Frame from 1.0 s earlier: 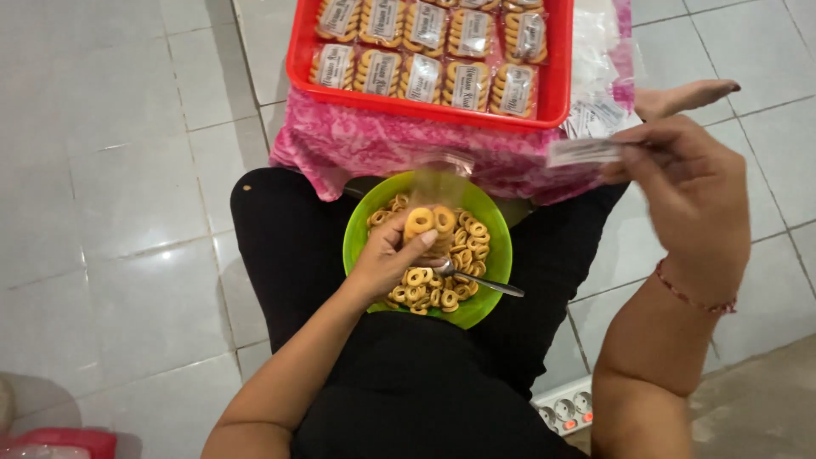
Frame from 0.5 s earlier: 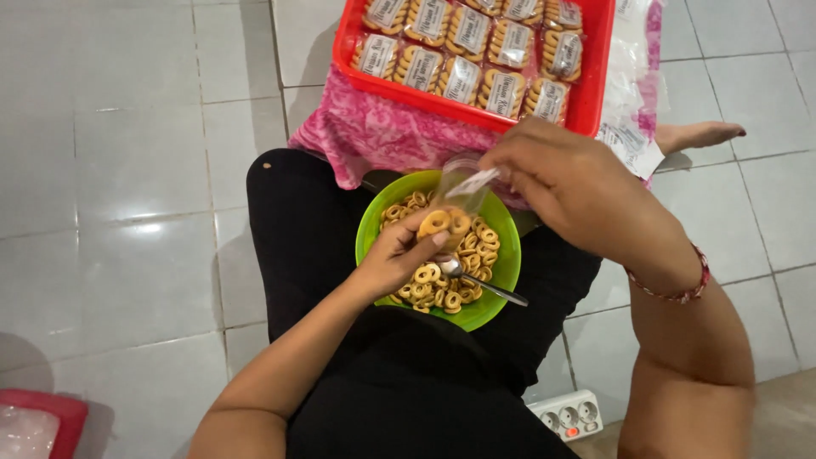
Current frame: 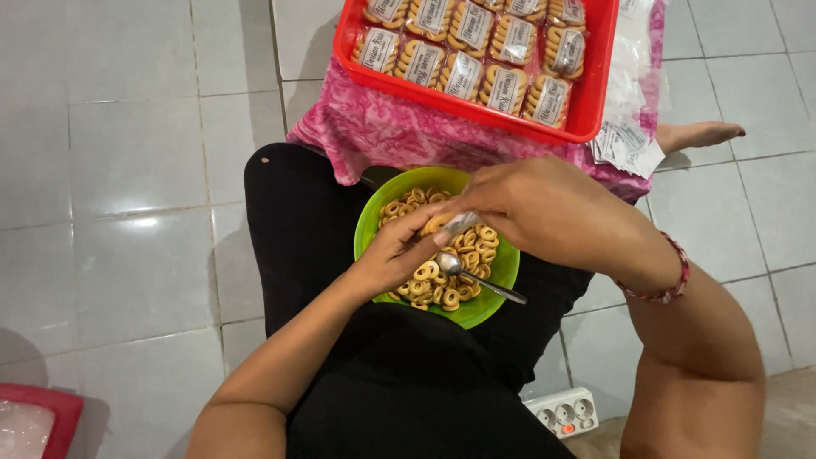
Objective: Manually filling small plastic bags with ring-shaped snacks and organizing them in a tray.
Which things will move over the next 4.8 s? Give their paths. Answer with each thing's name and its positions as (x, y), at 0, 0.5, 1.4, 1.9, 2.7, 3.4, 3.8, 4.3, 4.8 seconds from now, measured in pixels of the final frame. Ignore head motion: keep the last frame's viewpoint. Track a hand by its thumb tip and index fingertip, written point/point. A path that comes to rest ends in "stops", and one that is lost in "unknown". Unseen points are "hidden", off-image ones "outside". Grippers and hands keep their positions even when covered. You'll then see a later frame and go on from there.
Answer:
small clear plastic bag of ring snacks: (445, 226) (444, 223) (439, 225) (439, 225) (439, 225) (436, 224) (432, 217) stops
white printed paper label: (462, 223) (456, 218) (445, 233) (446, 233) (444, 232) (441, 232) (436, 227) (430, 229) (429, 229)
left hand: (443, 238)/(460, 208) (441, 236)/(460, 210) (432, 232)/(448, 210) (434, 234)/(451, 210) (432, 229)/(450, 204) (432, 227)/(450, 205) (421, 218)/(437, 203) (413, 219)/(430, 203) (409, 220)/(426, 200)
right hand: (481, 215)/(454, 209) (453, 226)/(455, 210) (450, 226)/(455, 227) (456, 229)/(459, 230) (453, 221)/(456, 226) (449, 224)/(455, 221) (440, 206)/(451, 177) (438, 435)/(473, 444) (599, 266)/(684, 254)

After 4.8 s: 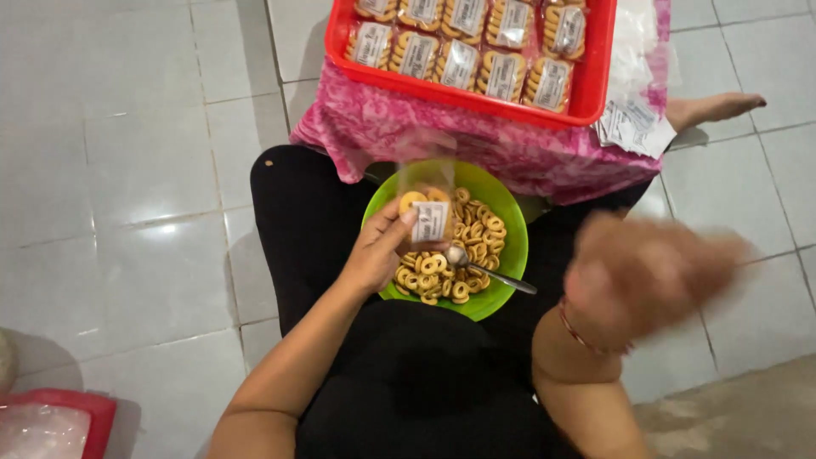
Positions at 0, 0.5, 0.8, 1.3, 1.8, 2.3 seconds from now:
small clear plastic bag of ring snacks: (426, 210) (457, 230) (454, 233) (458, 238) (460, 239) (447, 223)
white printed paper label: (430, 222) (458, 243) (456, 246) (456, 250) (458, 251) hidden
left hand: (409, 213)/(426, 192) (439, 235)/(455, 215) (456, 236)/(455, 221) (453, 235)/(445, 228) (453, 236)/(447, 233) (437, 217)/(426, 223)
right hand: (602, 254)/(690, 239) (469, 219)/(471, 214) (463, 226)/(462, 227) (468, 238)/(470, 236) (470, 238)/(473, 239) (460, 219)/(461, 231)

